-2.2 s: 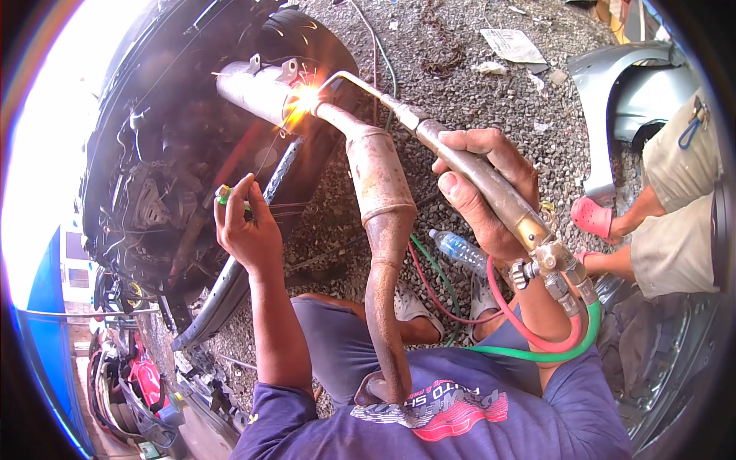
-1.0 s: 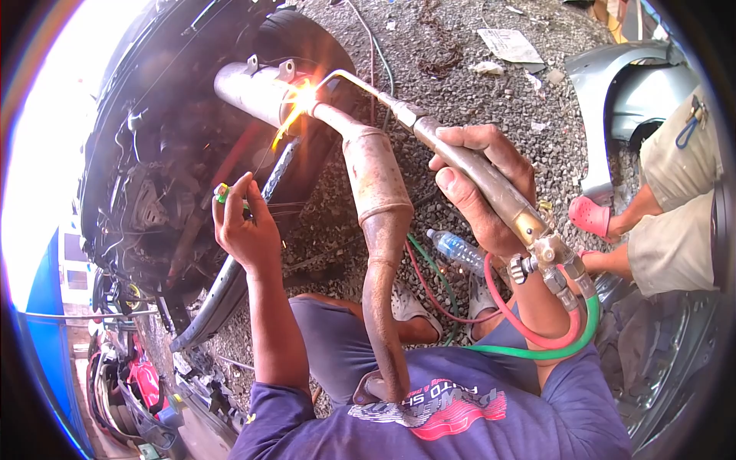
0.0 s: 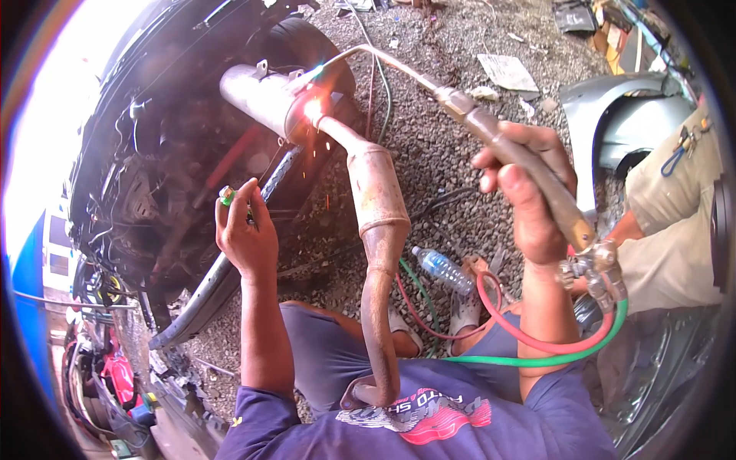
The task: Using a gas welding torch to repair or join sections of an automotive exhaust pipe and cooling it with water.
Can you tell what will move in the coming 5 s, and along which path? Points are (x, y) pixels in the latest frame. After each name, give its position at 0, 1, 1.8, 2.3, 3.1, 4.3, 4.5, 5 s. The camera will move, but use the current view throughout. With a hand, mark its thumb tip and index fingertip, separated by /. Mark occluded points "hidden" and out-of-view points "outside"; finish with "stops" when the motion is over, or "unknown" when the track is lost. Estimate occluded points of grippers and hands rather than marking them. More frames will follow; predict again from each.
gas welding torch: (500, 144) (481, 119) stops
right hand: (509, 168)/(502, 127) (503, 118)/(487, 106) (495, 114)/(481, 104) stops

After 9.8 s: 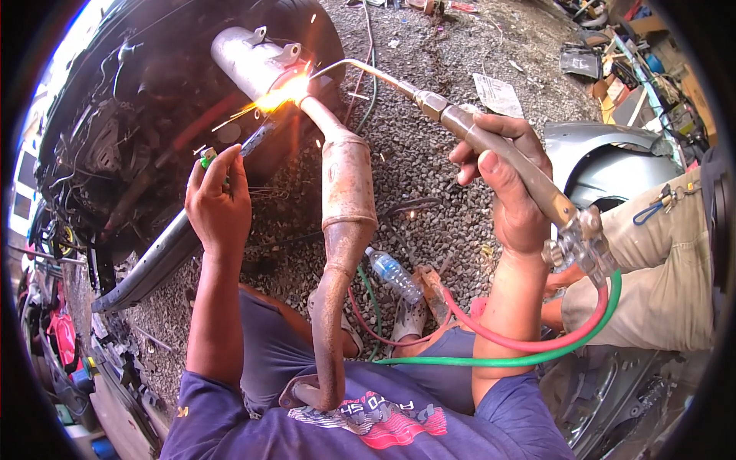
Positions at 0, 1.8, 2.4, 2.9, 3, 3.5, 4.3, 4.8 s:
gas welding torch: (480, 139) (462, 145) (465, 146) (461, 146) stops
right hand: (484, 153)/(476, 120) (451, 150)/(450, 119) (451, 149)/(450, 119) (448, 151)/(449, 121) (447, 151)/(448, 121) (444, 153)/(446, 120) stops

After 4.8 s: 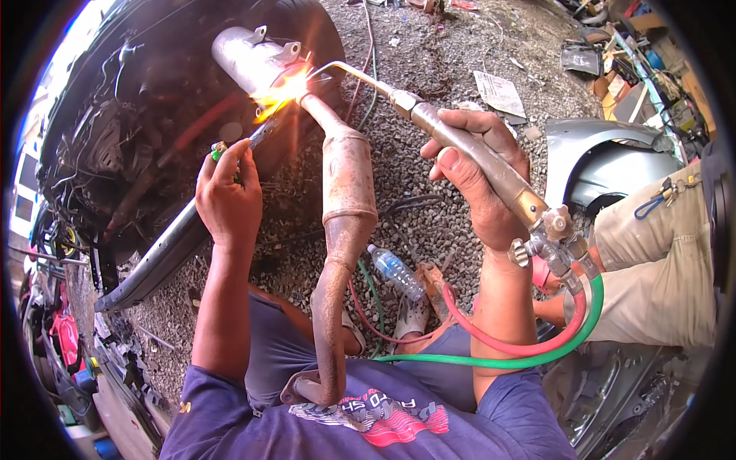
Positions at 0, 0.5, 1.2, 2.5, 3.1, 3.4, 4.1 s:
gas welding torch: (457, 141) (454, 141) (454, 142) (500, 123) (496, 122) (476, 130) (462, 135)
thin metal filler wire: (253, 137) (254, 136) (254, 136) (250, 133) (257, 162) (257, 146) (264, 135)
green lighter: (217, 153) (218, 152) (218, 152) (213, 153) (236, 199) (236, 181) (240, 161)
left hand: (247, 152)/(244, 143) (247, 151)/(244, 143) (247, 150)/(244, 142) (243, 150)/(239, 140) (250, 176)/(249, 178) (251, 158)/(247, 161) (256, 146)/(252, 146)
right hand: (440, 151)/(442, 118) (437, 151)/(439, 119) (438, 151)/(440, 119) (511, 136)/(495, 100) (515, 136)/(498, 107) (484, 133)/(474, 113) (463, 134)/(454, 116)

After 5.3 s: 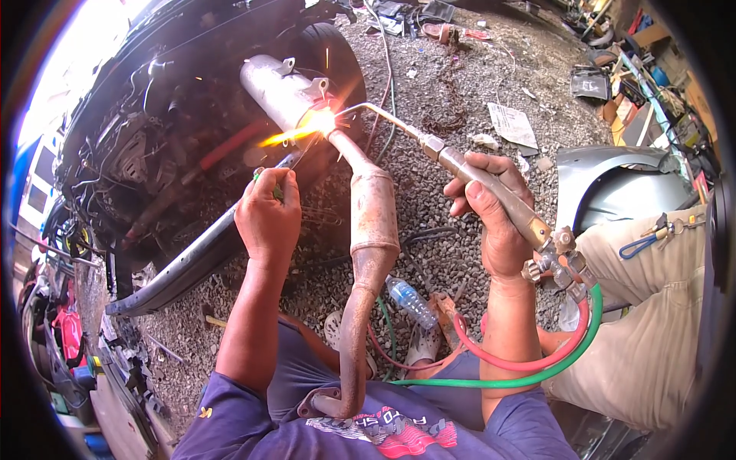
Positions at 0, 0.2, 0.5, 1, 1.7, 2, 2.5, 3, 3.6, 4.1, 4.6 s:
right hand: (474, 179)/(466, 158) (474, 181)/(466, 159) (473, 181)/(466, 159) (474, 181)/(465, 158) (473, 180)/(466, 157) (472, 183)/(467, 160) (469, 186)/(463, 161) (467, 189)/(464, 163) (463, 190)/(462, 163) (460, 193)/(457, 164) (455, 194)/(456, 165)

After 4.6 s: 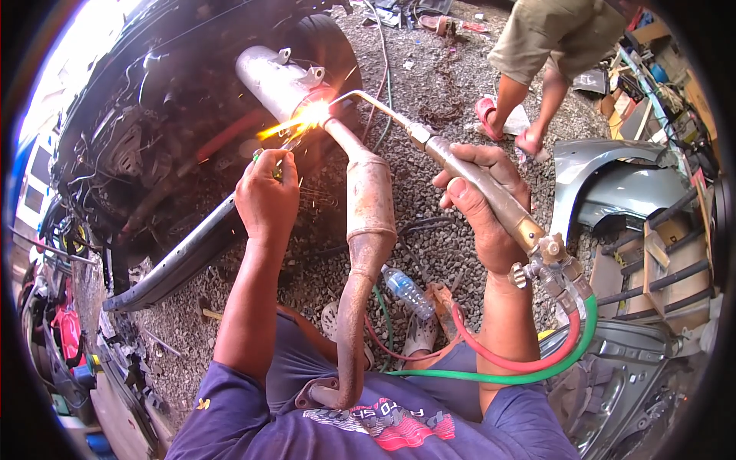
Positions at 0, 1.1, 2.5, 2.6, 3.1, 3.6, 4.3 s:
gas welding torch: (461, 171) (458, 175) (501, 160) (520, 158) (518, 164) (467, 187) (453, 184)
thin metal filler wire: (291, 148) (291, 148) (251, 185) (252, 199) (294, 208) (284, 204) (279, 207)
green lighter: (273, 170) (273, 169) hidden hidden (280, 246) (268, 246) (258, 258)
left hand: (287, 156)/(283, 158) (286, 155)/(283, 156) (252, 192)/(257, 203) (254, 210)/(258, 220) (264, 235)/(288, 223) (284, 237)/(289, 228) (282, 269)/(274, 245)
right hand: (452, 180)/(453, 151) (445, 182)/(447, 155) (509, 203)/(515, 149) (539, 211)/(538, 147) (533, 220)/(542, 152) (467, 221)/(478, 176) (447, 204)/(455, 167)

